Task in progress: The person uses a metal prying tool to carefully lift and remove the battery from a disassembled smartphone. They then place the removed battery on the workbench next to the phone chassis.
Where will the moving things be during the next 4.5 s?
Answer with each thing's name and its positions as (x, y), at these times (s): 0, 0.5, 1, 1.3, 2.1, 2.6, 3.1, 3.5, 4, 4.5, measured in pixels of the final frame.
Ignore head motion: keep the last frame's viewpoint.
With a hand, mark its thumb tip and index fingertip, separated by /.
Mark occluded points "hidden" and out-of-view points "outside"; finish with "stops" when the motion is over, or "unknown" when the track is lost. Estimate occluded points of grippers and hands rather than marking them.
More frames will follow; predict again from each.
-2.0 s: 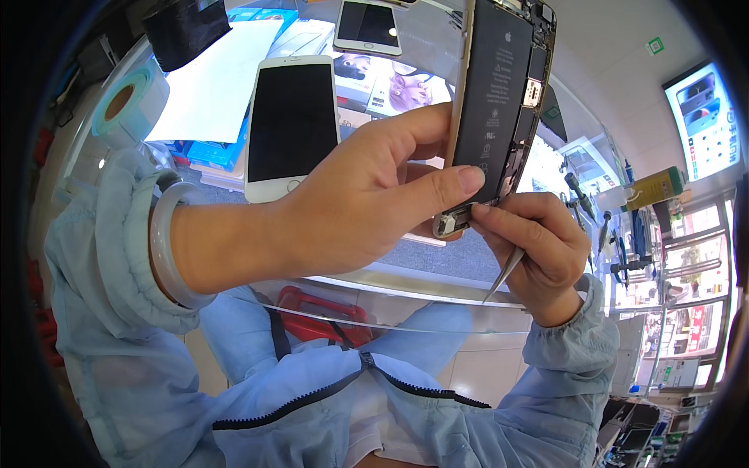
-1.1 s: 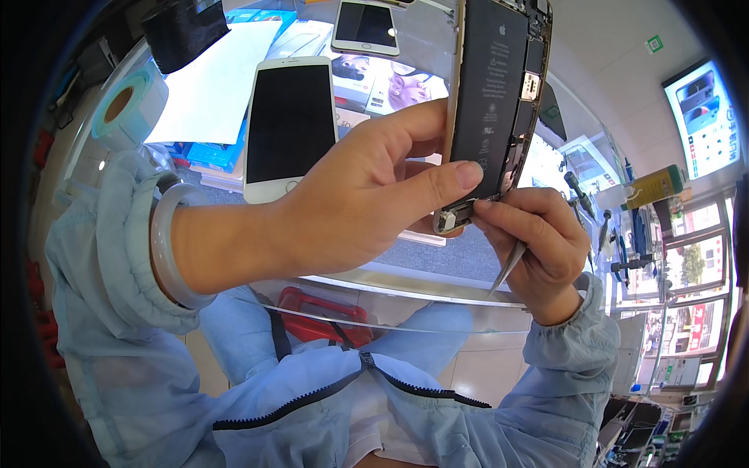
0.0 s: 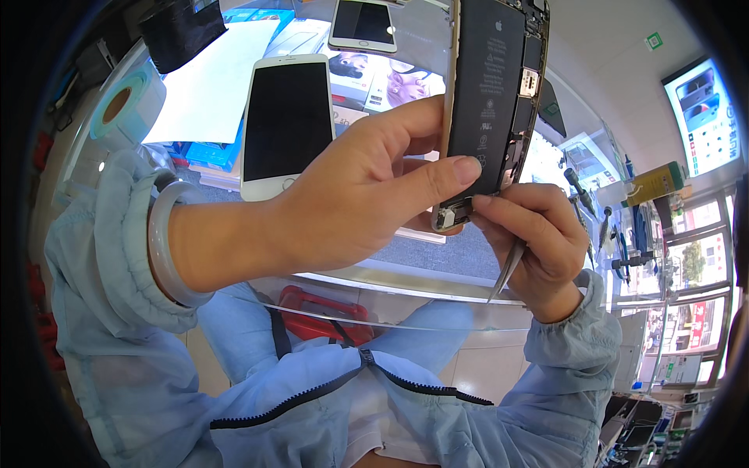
opened smartphone chassis with black battery: (491, 101) (491, 102) (490, 105) (492, 109) (492, 107) (492, 110) (492, 111) (491, 111) (498, 116) (495, 110)
left hand: (469, 170)/(492, 131) (470, 167)/(489, 135) (472, 165)/(491, 139) (472, 168)/(491, 139) (474, 166)/(493, 148) (478, 170)/(498, 144) (479, 171)/(496, 148) (480, 171)/(495, 151) (480, 179)/(501, 155) (479, 171)/(495, 153)

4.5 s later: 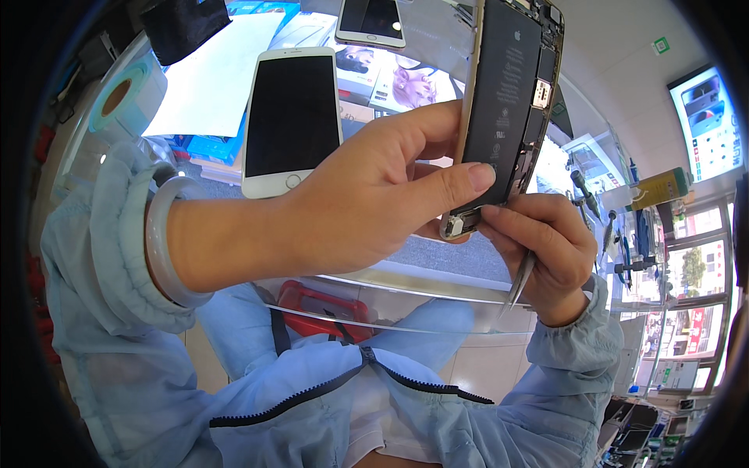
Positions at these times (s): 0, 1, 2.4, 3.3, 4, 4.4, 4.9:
opened smartphone chassis with black battery: (507, 110) (511, 109) (487, 92) (483, 101) (483, 107) (488, 112) (489, 118)
metal tweezers: (525, 268) (523, 265) (546, 205) (497, 200) (492, 204) (499, 209) (497, 220)
left hand: (489, 173)/(504, 154) (493, 181)/(510, 153) (462, 144)/(487, 116) (461, 140)/(485, 117) (464, 144)/(487, 125) (465, 151)/(485, 135) (470, 156)/(484, 148)
right hand: (480, 232)/(487, 209) (477, 229)/(488, 211) (519, 209)/(540, 184) (512, 213)/(511, 191) (516, 216)/(510, 200) (512, 212)/(520, 202) (496, 230)/(506, 217)

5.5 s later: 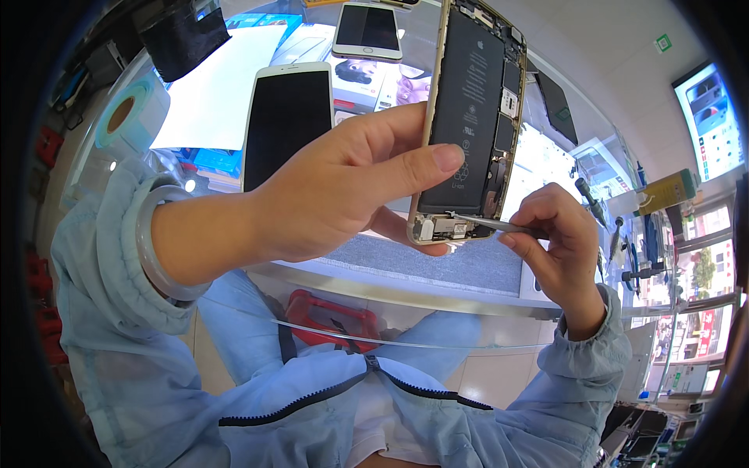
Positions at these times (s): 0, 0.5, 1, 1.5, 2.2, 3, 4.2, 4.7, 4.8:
opened smartphone chassis with black battery: (473, 119) (477, 118) (480, 118) (480, 114) (491, 134) (489, 136) (445, 158) (459, 156) (461, 147)
metal tweezers: (501, 226) (499, 230) (498, 227) (496, 226) (500, 235) (481, 240) (493, 226) (472, 232) (472, 232)
left hand: (451, 150)/(476, 139) (452, 155)/(477, 141) (453, 154)/(478, 140) (451, 154)/(479, 137) (451, 169)/(481, 151) (453, 179)/(477, 161) (436, 166)/(448, 137) (436, 265)/(473, 168) (436, 265)/(474, 162)
right hand: (501, 239)/(517, 225) (505, 249)/(508, 230) (502, 241)/(515, 231) (498, 245)/(505, 236) (505, 248)/(511, 231) (495, 248)/(500, 237) (501, 236)/(508, 223) (487, 247)/(490, 235) (486, 248)/(490, 234)

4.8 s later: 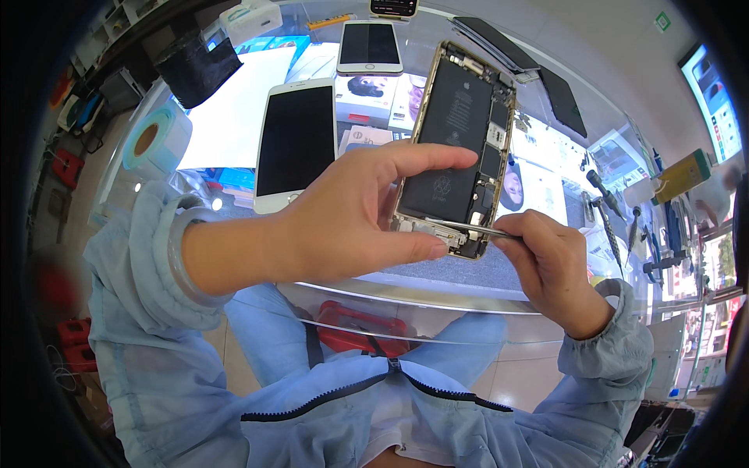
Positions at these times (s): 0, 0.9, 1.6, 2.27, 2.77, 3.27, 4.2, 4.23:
opened smartphone chassis with black battery: (458, 150) (440, 163) (442, 163) (438, 160) (435, 161) (431, 160) (437, 162) (437, 164)
metal tweezers: (481, 230) (501, 217) (473, 209) (518, 180) (620, 113) (512, 195) (487, 226) (487, 226)
white battery adhesive strip: hidden (439, 208) (427, 206) (448, 194) (515, 151) (454, 192) (446, 222) (447, 225)
left hand: (441, 262)/(474, 163) (435, 250)/(452, 172) (442, 253)/(457, 175) (433, 249)/(450, 171) (435, 246)/(446, 174) (435, 248)/(445, 174) (434, 263)/(449, 178) (431, 265)/(447, 179)
right hand: (496, 246)/(499, 232) (506, 238)/(505, 228) (490, 221)/(489, 200) (529, 190)/(537, 176) (610, 148)/(606, 129) (521, 224)/(522, 207) (490, 237)/(491, 223) (490, 238)/(491, 224)

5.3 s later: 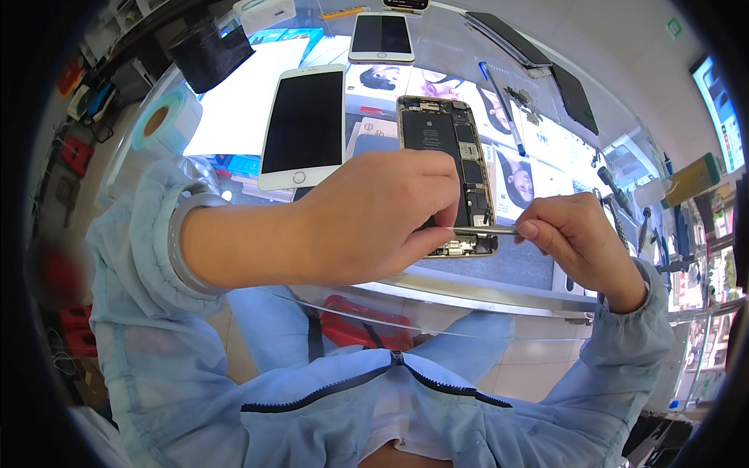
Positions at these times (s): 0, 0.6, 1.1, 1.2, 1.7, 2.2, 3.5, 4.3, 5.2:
opened smartphone chassis with black battery: (448, 168) (452, 165) (460, 171) (463, 173) (464, 175) (463, 175) (465, 176) (461, 210) (462, 273)
metal tweezers: (495, 230) (494, 226) (525, 220) (544, 215) (641, 197) (555, 212) (510, 268) (511, 293) (478, 357)
white battery adhesive strip: hidden (464, 225) (471, 228) (482, 226) (536, 218) (494, 224) (481, 263) (491, 295) (443, 325)
left hand: (437, 242)/(430, 226) (439, 232)/(443, 221) (445, 257)/(461, 214) (448, 259)/(463, 218) (454, 262)/(470, 219) (451, 265)/(468, 221) (425, 275)/(456, 223) (410, 284)/(441, 252) (394, 340)/(418, 328)
right hand: (521, 235)/(527, 234) (510, 237)/(510, 214) (538, 230)/(556, 214) (553, 223)/(573, 207) (633, 208)/(661, 190) (569, 223)/(569, 215) (526, 277)/(526, 257) (527, 302)/(526, 287) (472, 363)/(473, 354)

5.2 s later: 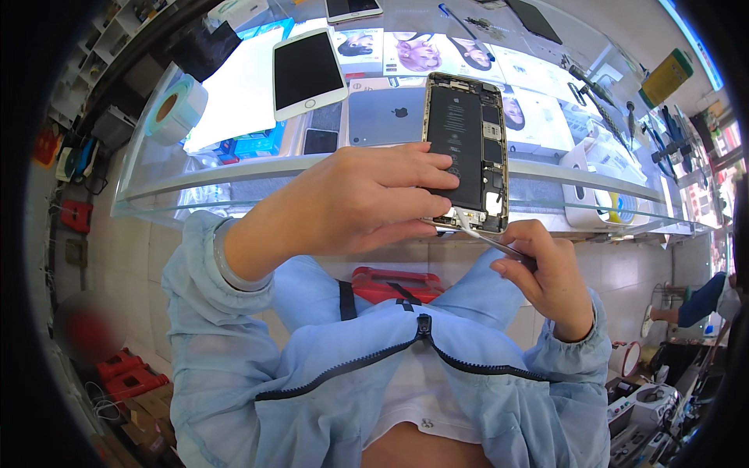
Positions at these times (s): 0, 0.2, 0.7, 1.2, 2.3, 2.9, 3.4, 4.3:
metal tweezers: (507, 249) (505, 239) (505, 223) (509, 218) (503, 330) (482, 336) (512, 265) (509, 236)
white battery adhesive strip: (466, 225) (476, 228) (469, 214) (470, 206) (461, 274) (450, 274) (464, 232) (465, 219)
left hand: (421, 234)/(440, 209) (421, 233)/(440, 209) (421, 234)/(440, 210) (423, 234)/(440, 208) (435, 223)/(454, 184) (431, 216)/(451, 182) (431, 219)/(454, 183) (430, 223)/(455, 183)
right hand: (504, 257)/(502, 248) (514, 254)/(516, 244) (518, 234)/(530, 221) (527, 232)/(532, 217) (498, 326)/(528, 306) (488, 339)/(512, 317) (501, 269)/(519, 252) (510, 240)/(517, 228)

